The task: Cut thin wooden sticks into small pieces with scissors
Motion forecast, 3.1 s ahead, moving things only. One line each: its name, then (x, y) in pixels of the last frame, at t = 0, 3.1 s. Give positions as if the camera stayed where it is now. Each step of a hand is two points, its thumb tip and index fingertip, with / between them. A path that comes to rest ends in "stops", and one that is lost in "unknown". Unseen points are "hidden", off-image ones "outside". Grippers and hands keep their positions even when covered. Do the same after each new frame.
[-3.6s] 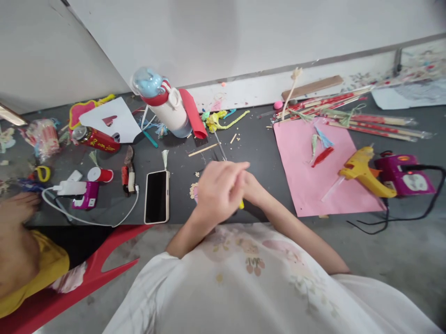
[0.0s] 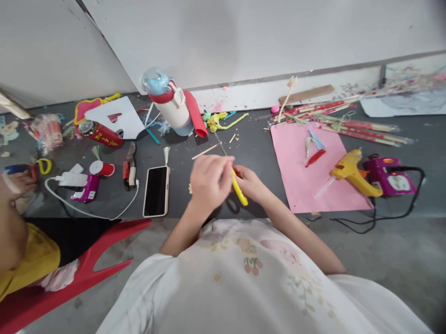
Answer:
left hand: (231, 166)/(235, 161) (254, 180)/(255, 181)

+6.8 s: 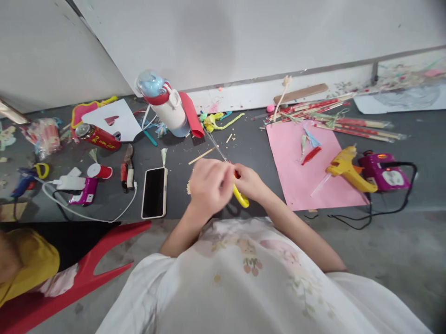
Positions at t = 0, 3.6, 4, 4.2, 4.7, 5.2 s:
scissors with yellow and red handles: (227, 165) (227, 161) (233, 167) (231, 170) (233, 171) (233, 174)
thin wooden stick: (201, 156) (209, 166) (210, 163) (210, 170) (212, 176) (211, 179)
left hand: (231, 171)/(234, 171) (250, 171)/(252, 176) (211, 169)/(213, 166) (210, 170)/(213, 173) (210, 172)/(213, 179) (212, 174)/(216, 182)
right hand: (222, 176)/(230, 178) (234, 176)/(241, 177) (233, 181)/(243, 177) (233, 185)/(242, 179) (230, 191)/(240, 173) (231, 193)/(243, 178)

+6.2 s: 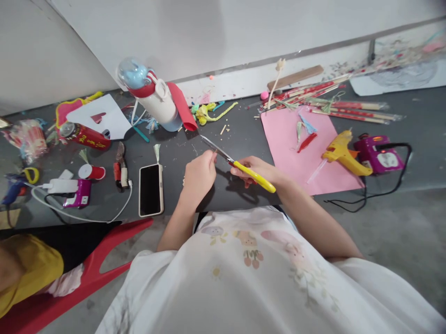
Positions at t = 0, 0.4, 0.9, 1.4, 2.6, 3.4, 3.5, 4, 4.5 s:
scissors with yellow and red handles: (231, 161) (232, 156) (234, 155) (231, 149) (238, 153) (234, 160) stops
thin wooden stick: (215, 153) (216, 150) (219, 154) (211, 152) (205, 151) (210, 152) stops
left hand: (214, 156)/(215, 164) (215, 153)/(216, 161) (216, 158)/(219, 163) (212, 153)/(216, 162) (208, 151)/(212, 154) stops
right hand: (229, 173)/(242, 175) (232, 165)/(245, 171) (234, 156)/(243, 169) (227, 163)/(242, 166) (236, 173)/(242, 155) (231, 182)/(237, 159) (231, 182)/(236, 160) (231, 183)/(237, 162) (230, 183)/(237, 165)

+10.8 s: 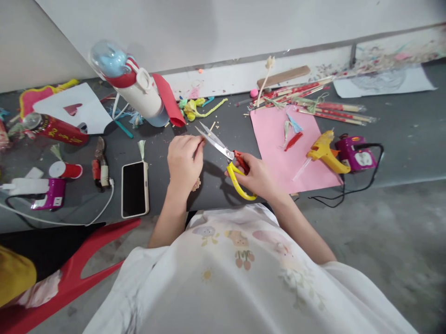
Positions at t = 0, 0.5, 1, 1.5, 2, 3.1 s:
scissors with yellow and red handles: (231, 155) (231, 158) (229, 156) (226, 151) (223, 150) (220, 160)
thin wooden stick: (207, 135) (212, 146) (212, 143) (212, 136) (210, 130) (204, 145)
left hand: (203, 143)/(205, 141) (207, 151)/(214, 153) (208, 147)/(213, 149) (213, 140)/(213, 145) (209, 137)/(210, 143) (203, 146)/(202, 154)
right hand: (230, 173)/(237, 168) (228, 176)/(236, 170) (226, 172)/(239, 173) (223, 169)/(232, 172) (219, 167)/(225, 170) (220, 181)/(223, 166)

